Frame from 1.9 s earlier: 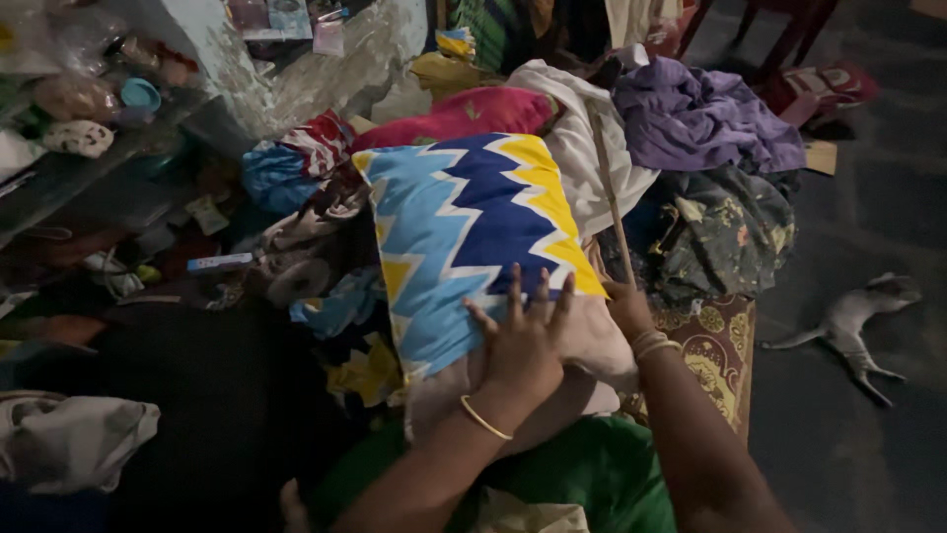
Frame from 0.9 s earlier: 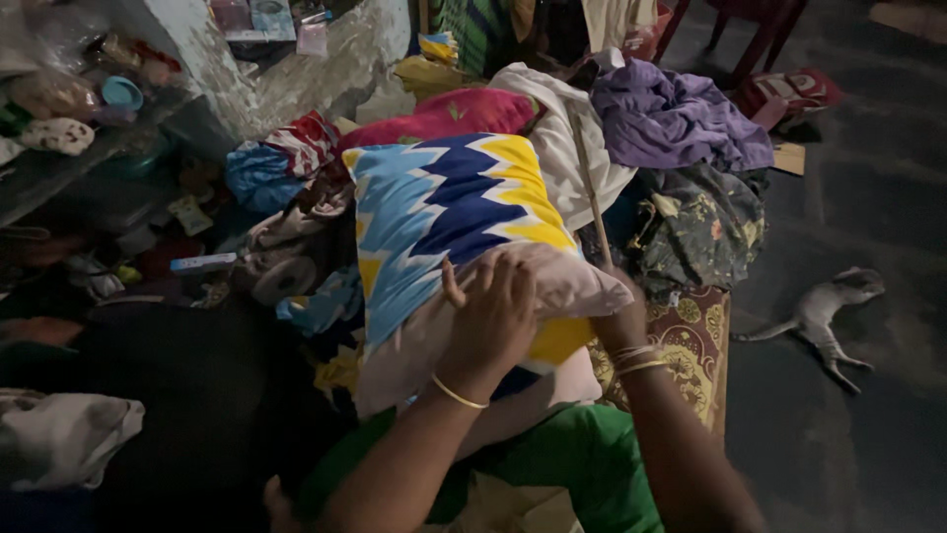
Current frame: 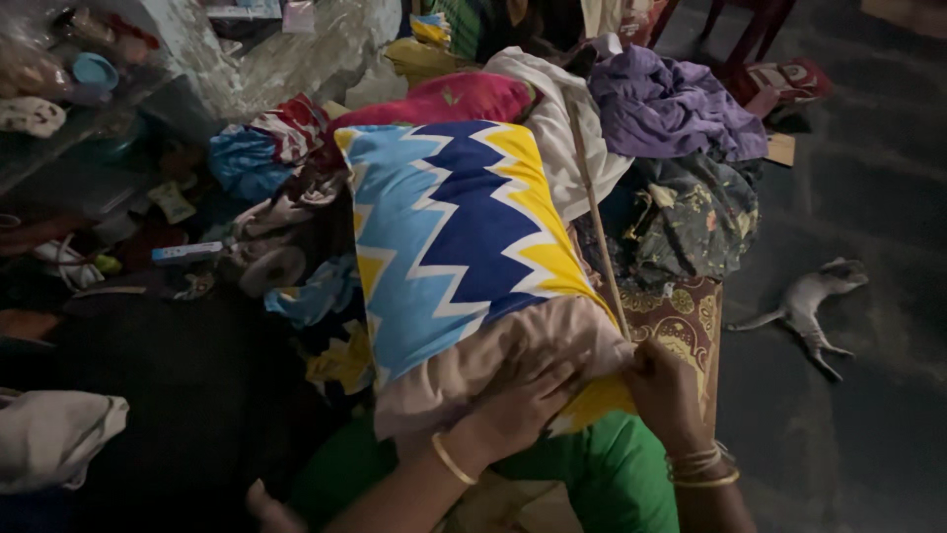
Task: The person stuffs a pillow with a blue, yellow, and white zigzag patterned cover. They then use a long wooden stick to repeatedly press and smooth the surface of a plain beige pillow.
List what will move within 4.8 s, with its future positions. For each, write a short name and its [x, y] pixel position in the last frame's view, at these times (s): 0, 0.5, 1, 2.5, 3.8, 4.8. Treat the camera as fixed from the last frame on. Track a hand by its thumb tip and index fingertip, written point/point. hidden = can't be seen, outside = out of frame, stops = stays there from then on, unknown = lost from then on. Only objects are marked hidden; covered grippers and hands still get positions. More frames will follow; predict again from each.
left hand: [556, 404]/[585, 375] [534, 438]/[516, 434] [447, 439]/[429, 443] [430, 352]/[414, 337] [373, 330]/[361, 327] [445, 396]/[418, 400]
right hand: [634, 368]/[642, 369] [538, 442]/[533, 410] [633, 379]/[629, 364] [600, 284]/[620, 297] [558, 320]/[566, 290] [549, 373]/[567, 390]

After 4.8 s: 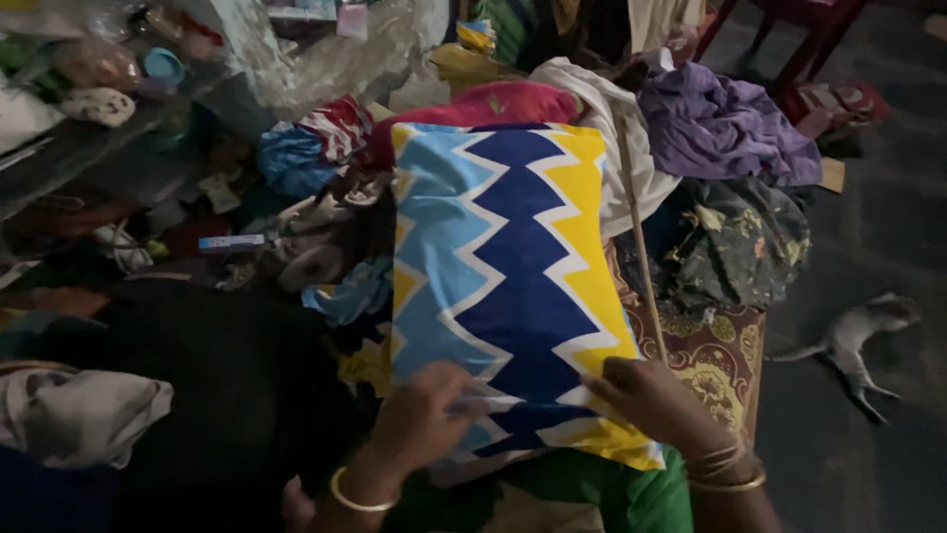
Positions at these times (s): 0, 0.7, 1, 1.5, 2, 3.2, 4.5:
left hand: [483, 400]/[456, 401] [374, 360]/[392, 366] [401, 350]/[413, 362] [386, 345]/[405, 358] [435, 391]/[432, 378] [402, 382]/[402, 358] [493, 262]/[485, 222]
right hand: [586, 383]/[603, 401] [549, 418]/[556, 402] [471, 447]/[477, 399] [436, 451]/[442, 444] [449, 470]/[443, 414] [654, 374]/[645, 352] [497, 270]/[501, 232]

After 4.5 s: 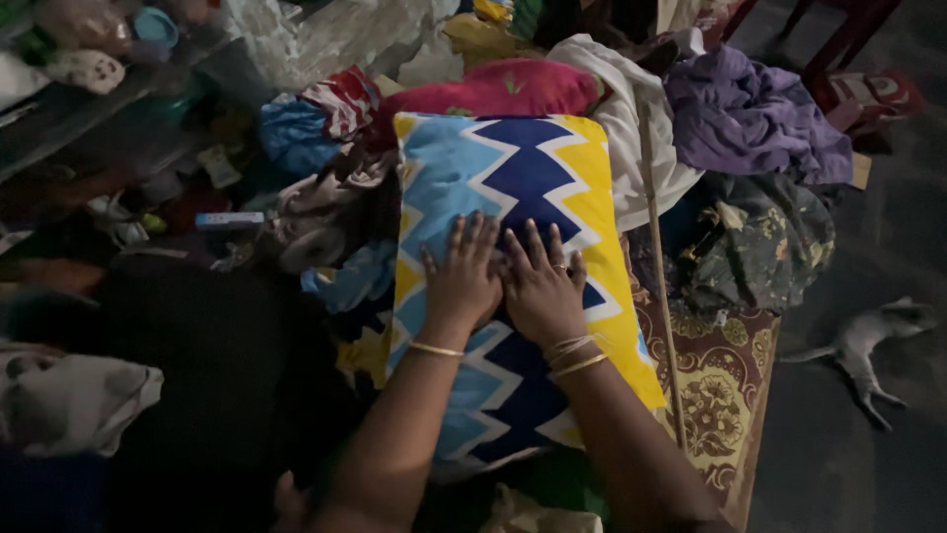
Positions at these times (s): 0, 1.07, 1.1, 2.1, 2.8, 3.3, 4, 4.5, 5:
pillow with blue, yellow and white zigzag cover: [513, 281] [517, 285] [515, 284] [507, 293] [477, 299] [484, 290] [521, 329] [691, 399] outside
long wooden stick: [658, 269] [661, 250] [659, 251] [817, 268] [427, 248] [390, 306] [402, 274] [389, 284] [442, 264]
left hand: [500, 263]/[493, 219] [474, 278]/[436, 240] [473, 278]/[436, 240] [449, 309]/[410, 275] [442, 340]/[435, 287] [433, 337]/[430, 305] [428, 359]/[436, 352] [428, 344]/[426, 359] [453, 359]/[458, 344]
right hand: [504, 272]/[510, 231] [663, 371]/[668, 383] [661, 369]/[663, 382] [897, 451]/[904, 473] [458, 374]/[455, 376] [561, 304]/[641, 267] [556, 358]/[568, 330] [900, 390]/[920, 378] outside/[944, 307]

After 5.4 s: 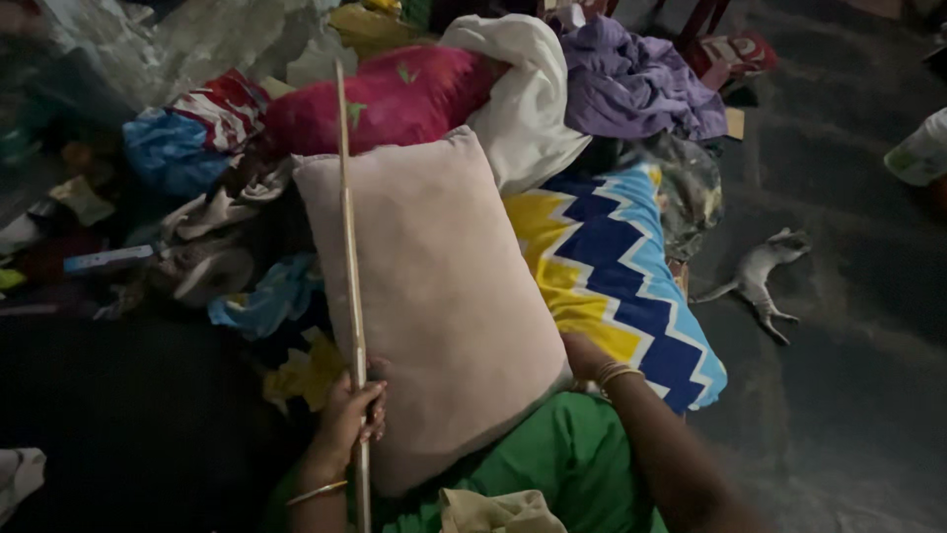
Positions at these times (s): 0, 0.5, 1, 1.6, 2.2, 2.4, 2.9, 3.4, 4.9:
pillow with blue, yellow and white zigzag cover: [614, 281] [600, 295] [613, 297] [617, 320] stops
long wooden stick: [355, 296] [348, 288] [349, 294] [358, 282] [470, 270] [549, 260] [410, 322] [452, 354] [282, 370]
left hand: [378, 385]/[383, 370] [370, 386]/[376, 371] [370, 385]/[376, 370] [403, 332]/[400, 308] [315, 374]/[339, 379] [325, 372]/[334, 371] [331, 374]/[340, 373] [334, 377]/[340, 379] [342, 379]/[346, 378]
right hand: [547, 351]/[543, 334] [689, 358]/[674, 369] [691, 396]/[693, 398] [514, 414]/[507, 386] [516, 455]/[502, 463] outside/[518, 459] [462, 491]/[449, 499] [456, 458]/[440, 489] [388, 520]/outside

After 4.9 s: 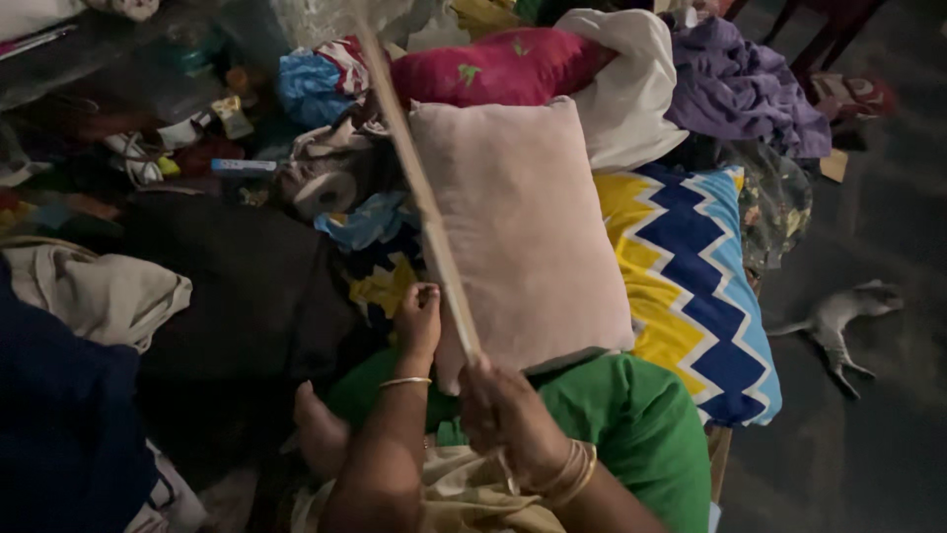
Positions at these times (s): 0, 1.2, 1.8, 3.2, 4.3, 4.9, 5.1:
long wooden stick: [432, 230] [461, 257] [510, 246] [568, 211] [478, 243] stops
left hand: [435, 289]/[436, 292] [400, 298]/[418, 303] [416, 297]/[430, 297] [424, 285]/[437, 292] [479, 303]/[469, 271] [477, 302]/[467, 275] [485, 300]/[473, 278]
right hand: [488, 361]/[474, 391] [490, 369]/[486, 400] [509, 358]/[494, 382] [566, 333]/[547, 347] [535, 442]/[533, 423] [598, 427]/[594, 415] [612, 418]/[609, 406]

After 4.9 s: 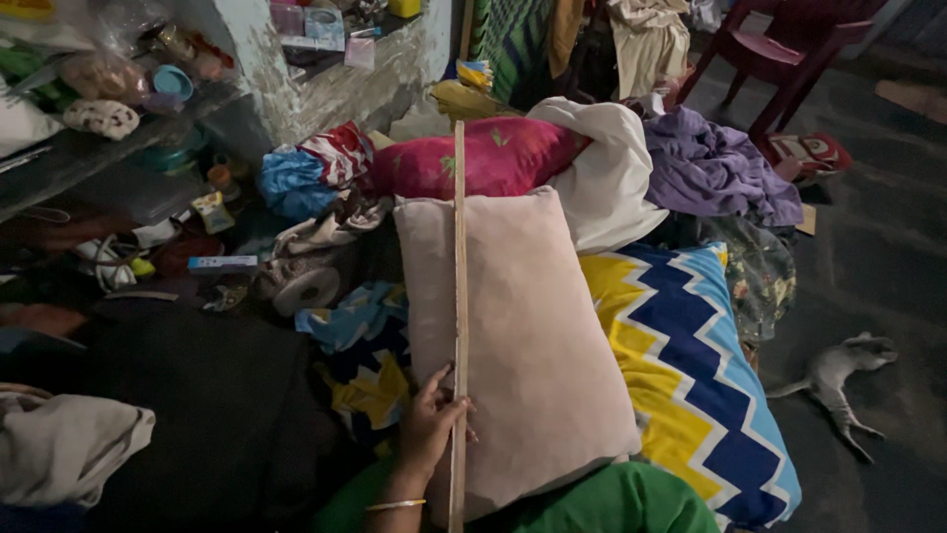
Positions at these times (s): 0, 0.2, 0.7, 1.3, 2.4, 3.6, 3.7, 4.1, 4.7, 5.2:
long wooden stick: [460, 326] [464, 329] [477, 331] [483, 333] [494, 315] [481, 370] [462, 325] [475, 366] [486, 372] [580, 295]
left hand: [464, 397]/[452, 365] [472, 395]/[459, 368] [492, 377]/[469, 350] [482, 457]/[477, 450] [313, 436]/[291, 445] [425, 368]/[431, 383] [404, 365]/[416, 379] [367, 367]/[391, 376] [345, 368]/[351, 383] [339, 374]/[345, 367]
right hand: [609, 519]/[603, 504] [624, 506]/[618, 491] [729, 477]/[724, 464] [512, 432]/[516, 394] [540, 409]/[528, 369] [537, 483]/[517, 490] [555, 485]/[527, 480] [529, 487]/[507, 503] [548, 472]/[530, 468] [583, 466]/[564, 455]

